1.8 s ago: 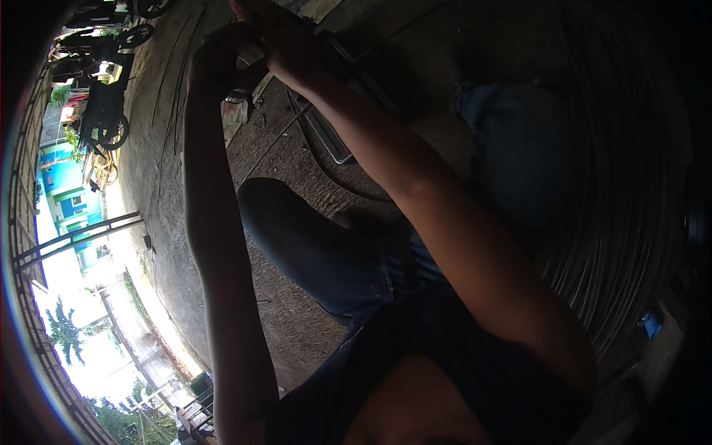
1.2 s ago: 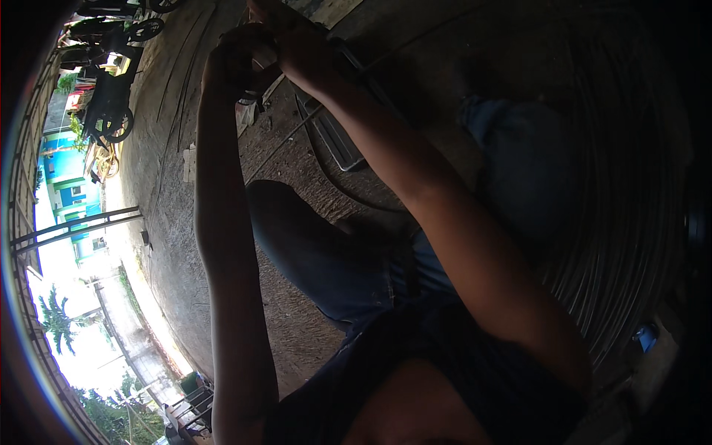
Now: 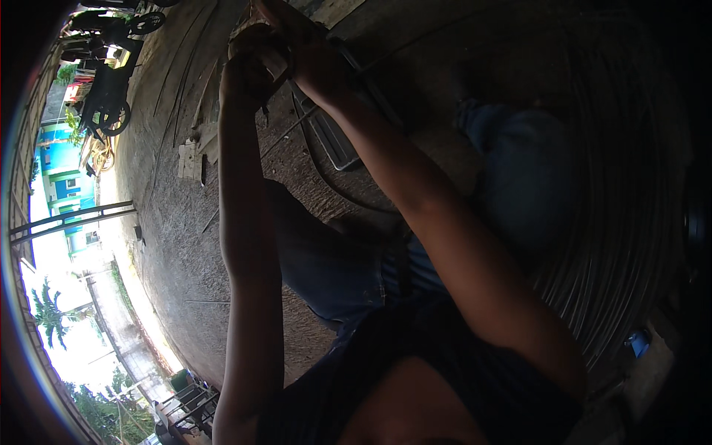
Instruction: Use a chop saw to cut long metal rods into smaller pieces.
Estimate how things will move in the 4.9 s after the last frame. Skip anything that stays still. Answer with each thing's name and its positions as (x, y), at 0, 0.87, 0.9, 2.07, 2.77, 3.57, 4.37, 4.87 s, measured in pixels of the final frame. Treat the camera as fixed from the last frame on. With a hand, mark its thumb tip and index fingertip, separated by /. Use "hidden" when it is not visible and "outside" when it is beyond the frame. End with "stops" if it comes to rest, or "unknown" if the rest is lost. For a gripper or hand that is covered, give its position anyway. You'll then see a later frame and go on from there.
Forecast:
red chop saw: (273, 47) (288, 57) stops
left hand: (262, 64)/(262, 52) (288, 98)/(275, 98) (287, 98)/(275, 99) (277, 100)/(282, 95) (290, 103)/(284, 92) (283, 96)/(288, 92) (291, 103)/(288, 94) (291, 106)/(285, 97)
right hand: (286, 52)/(279, 36) (302, 73)/(306, 44) (304, 76)/(307, 47) (313, 80)/(312, 54) (321, 78)/(316, 55) (320, 82)/(316, 54) (318, 90)/(318, 59) (317, 92)/(316, 60)

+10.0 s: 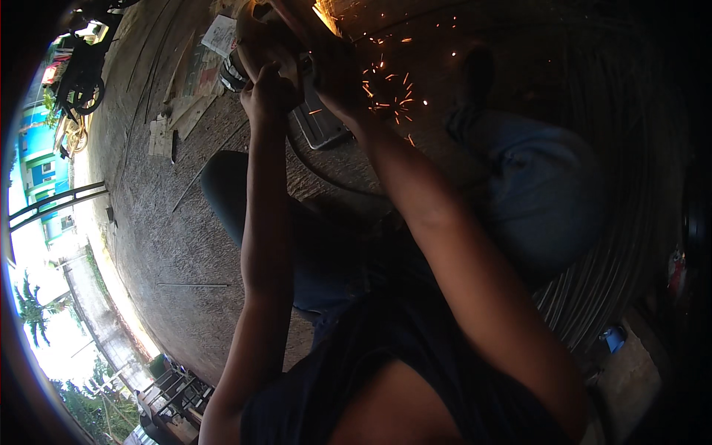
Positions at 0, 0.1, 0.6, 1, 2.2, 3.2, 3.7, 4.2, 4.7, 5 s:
red chop saw: (281, 34) (283, 34) (283, 33) (281, 35) (283, 25) (258, 11) (271, 8) (261, 4) stops
long metal rod: (445, 7) (445, 7) (445, 7) (445, 7) (445, 7) (462, 6) (440, 13) outside stops
left hand: (274, 64)/(271, 75) (279, 63)/(275, 74) (279, 66)/(278, 76) (276, 66)/(274, 78) (282, 42)/(265, 39) outside outside outside outside outside
right hand: (317, 57)/(312, 38) (319, 55)/(312, 35) (321, 60)/(311, 35) (320, 59)/(312, 41) (298, 33)/(294, 4) (414, 16)/(408, 13) (400, 33)/(397, 29) (407, 9)/(406, 4) (383, 6)/(384, 1) (384, 10)/(385, 4)

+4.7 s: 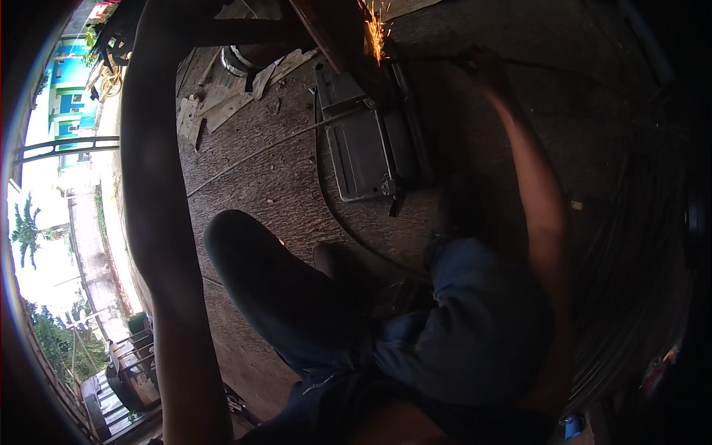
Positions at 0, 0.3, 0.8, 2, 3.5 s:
long metal rod: (532, 65) (535, 69) (538, 71) stops
left hand: (222, 2)/outside outside outside outside outside
right hand: (458, 61)/(460, 54) (458, 67)/(461, 59) (461, 70)/(464, 63) (462, 76)/(466, 70) (457, 71)/(461, 63)

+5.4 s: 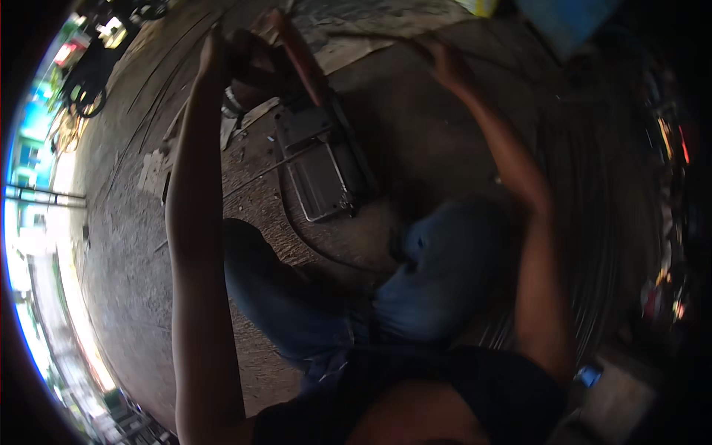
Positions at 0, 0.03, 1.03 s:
red chop saw: (283, 65) (281, 60) (308, 53)
long metal rod: (467, 53) (470, 46) (316, 34)
left hand: (220, 25)/(242, 35) (218, 26)/(242, 35) (204, 45)/(204, 26)
right hand: (424, 63)/(412, 41) (418, 46)/(404, 28) (77, 64)/(86, 54)

